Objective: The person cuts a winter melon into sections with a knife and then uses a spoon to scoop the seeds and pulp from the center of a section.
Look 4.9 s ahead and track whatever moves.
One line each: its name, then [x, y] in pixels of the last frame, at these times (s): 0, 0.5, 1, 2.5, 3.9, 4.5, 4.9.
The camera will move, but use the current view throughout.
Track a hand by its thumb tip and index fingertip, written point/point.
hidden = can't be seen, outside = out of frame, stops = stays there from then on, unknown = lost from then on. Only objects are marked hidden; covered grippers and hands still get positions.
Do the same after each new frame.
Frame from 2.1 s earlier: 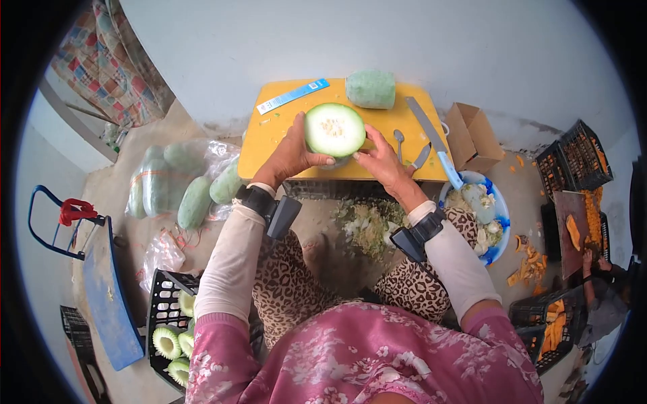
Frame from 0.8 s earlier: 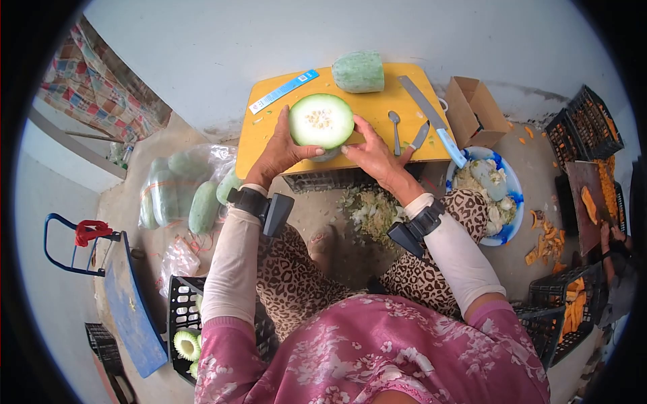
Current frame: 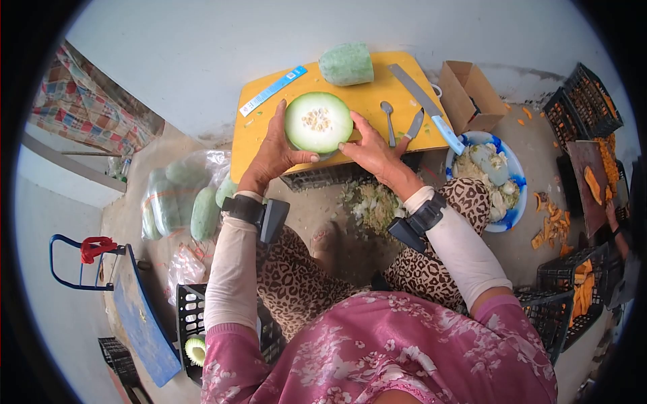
winter melon half with exposed seeds: [318, 124] [317, 120] [307, 120] [332, 122] [349, 120] [345, 109] [344, 107]
small paring knife: [412, 130] [412, 130] [412, 130] [412, 123] [392, 143] [397, 72] [386, 64]
left hand: [319, 160]/[283, 101] [324, 148]/[283, 107] [315, 137]/[288, 109] [331, 154]/[305, 98] [365, 137]/[328, 95] [366, 135]/[324, 100] [362, 128]/[321, 100]
right hand: [342, 145]/[350, 114] [342, 134]/[350, 109] [336, 143]/[341, 111] [400, 156]/[410, 135] [380, 131]/[383, 132] [388, 104]/[391, 96] [378, 95]/[384, 87]

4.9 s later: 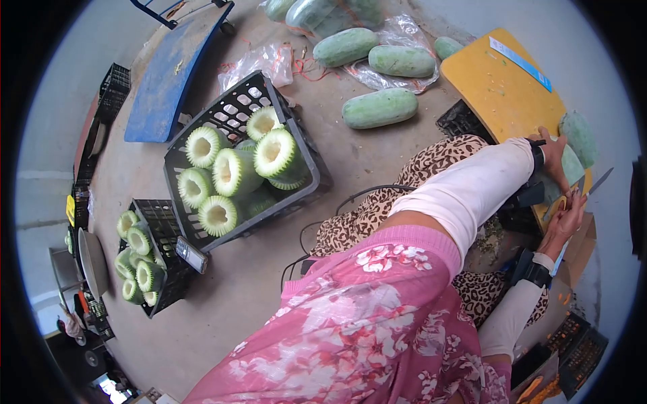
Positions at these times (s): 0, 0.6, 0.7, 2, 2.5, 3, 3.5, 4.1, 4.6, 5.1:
winter melon half with exposed seeds: [566, 169] [564, 170] [559, 163] [551, 153] [550, 159] [551, 158] [555, 160] [550, 158] [549, 152] [551, 150]
small paring knife: [595, 187] [592, 183] [583, 181] [588, 211] [567, 214] [559, 206] [555, 210] [554, 210] [554, 201] [561, 202]
left hand: [563, 198]/[556, 137] [562, 194]/[553, 137] [561, 184]/[548, 126] [567, 165]/[558, 133] [566, 165]/[562, 132] [571, 166]/[553, 123] [573, 152]/[547, 118] [575, 171]/[561, 136] [572, 155]/[554, 116] [565, 143]/[566, 124]
right hand: [578, 193]/[580, 190] [575, 198]/[575, 192] [570, 191]/[569, 184] [576, 237]/[575, 225] [559, 240]/[559, 229] [554, 229]/[551, 220] [547, 235]/[547, 225] [549, 232]/[547, 227] [551, 223]/[550, 214] [555, 227]/[555, 219]

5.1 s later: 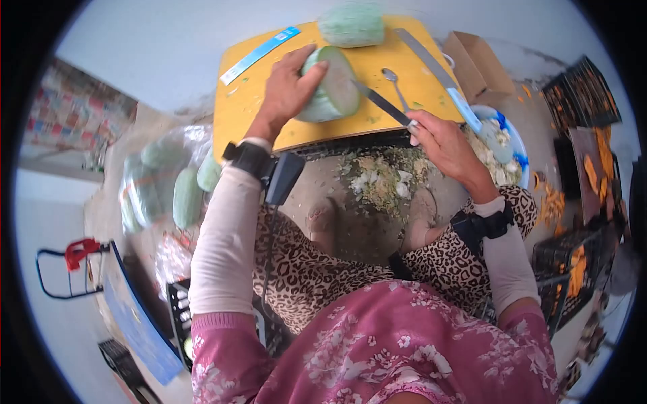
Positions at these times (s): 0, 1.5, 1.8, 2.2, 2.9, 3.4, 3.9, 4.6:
winter melon half with exposed seeds: [330, 86] [337, 93] stops
small paring knife: [388, 107] [392, 93] [391, 100] [389, 106] [381, 126] [374, 127] stops
left hand: [324, 65]/[312, 47] [324, 74]/[322, 59] [322, 72]/[320, 59] [320, 69]/[318, 59] [320, 78]/[315, 62] [323, 84]/[311, 64] [322, 88]/[309, 68] [329, 96]/[303, 73]
right hand: [416, 128]/[409, 120] [421, 102]/[411, 90] [419, 108]/[407, 99] [415, 115]/[402, 110] [403, 138]/[387, 136] [393, 139]/[377, 140] [396, 145]/[381, 131] [387, 146]/[377, 133]

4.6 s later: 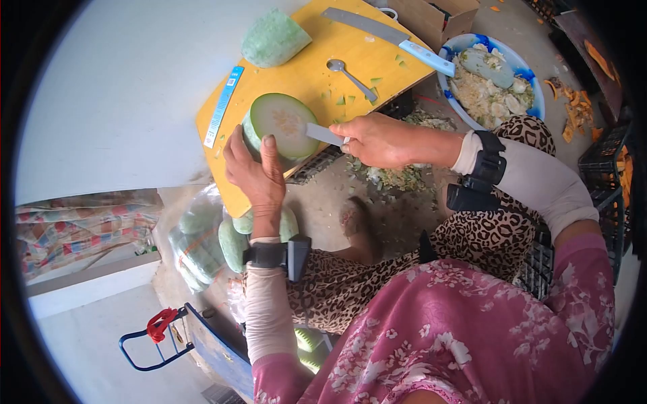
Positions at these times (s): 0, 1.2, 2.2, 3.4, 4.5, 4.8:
winter melon half with exposed seeds: [280, 127] [289, 127] [288, 130] [300, 127] [280, 130] [277, 135]
small paring knife: [328, 135] [323, 144] [319, 134] [316, 112] [316, 95] [311, 94]
left hand: [267, 137]/[239, 127] [267, 112]/[251, 109] [262, 117]/[248, 115] [282, 114]/[264, 104] [244, 107]/[244, 112] [240, 110]/[248, 106]
right hand: [348, 148]/[339, 136] [341, 162]/[343, 166] [338, 156]/[343, 162] [328, 109]/[327, 114] [355, 92]/[355, 86] [345, 89]/[348, 82]

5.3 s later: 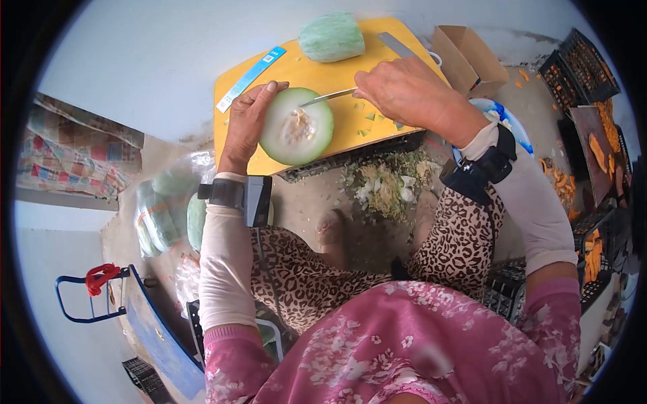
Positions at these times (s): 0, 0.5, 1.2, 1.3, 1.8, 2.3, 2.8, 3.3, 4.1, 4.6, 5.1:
small paring knife: [334, 96] [333, 111] [334, 102] [330, 93] [307, 102] [292, 101] [311, 98] [299, 100] [313, 120] [332, 103] [331, 107]
left hand: [273, 85]/[286, 88] [292, 93]/[292, 89] [279, 87]/[282, 88] [279, 87]/[283, 88] [285, 86]/[287, 90] [296, 83]/[297, 89] [298, 84]/[298, 86] [286, 83]/[289, 82] [292, 85]/[293, 83] [279, 84]/[282, 83] [297, 88]/[295, 83]
right hand: [366, 94]/[377, 92] [347, 111]/[365, 111] [367, 108]/[377, 102] [368, 97]/[379, 90] [348, 90]/[356, 89] [339, 79]/[344, 74] [343, 89]/[349, 84] [345, 83]/[353, 79] [355, 144]/[352, 132] [379, 120]/[375, 110] [364, 114]/[369, 110]

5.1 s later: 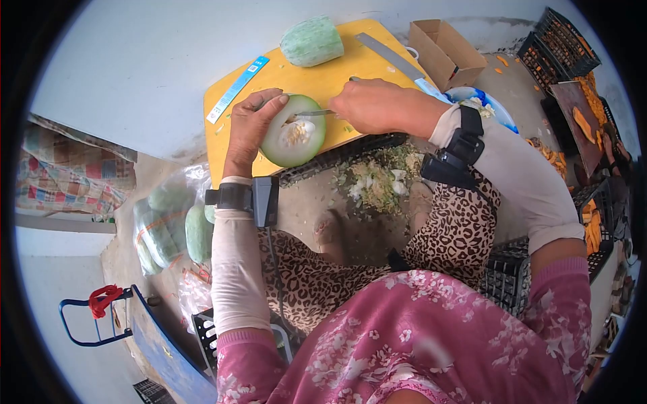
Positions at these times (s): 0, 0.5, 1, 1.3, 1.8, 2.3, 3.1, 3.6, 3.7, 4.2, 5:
small paring knife: [315, 113] [322, 125] [326, 120] [328, 129] [329, 133] [330, 141] [325, 155] [333, 153] [335, 159] [314, 154] [327, 146]
left hand: [284, 98]/[282, 94] [290, 101]/[285, 96] [281, 102]/[279, 99] [282, 102]/[280, 98] [277, 101]/[275, 98] [277, 100]/[274, 100] [276, 99]/[274, 101] [273, 99]/[271, 100] [272, 98]/[270, 99] [261, 101]/[258, 102] [259, 98]/[262, 100]
right hand: [345, 116]/[349, 113] [343, 131]/[357, 141] [352, 124]/[359, 124] [351, 132]/[359, 144] [350, 141]/[364, 147] [341, 147]/[341, 161] [332, 160]/[330, 174] [349, 169]/[355, 169] [350, 176]/[360, 176] [319, 175]/[335, 190] [356, 158]/[361, 165]

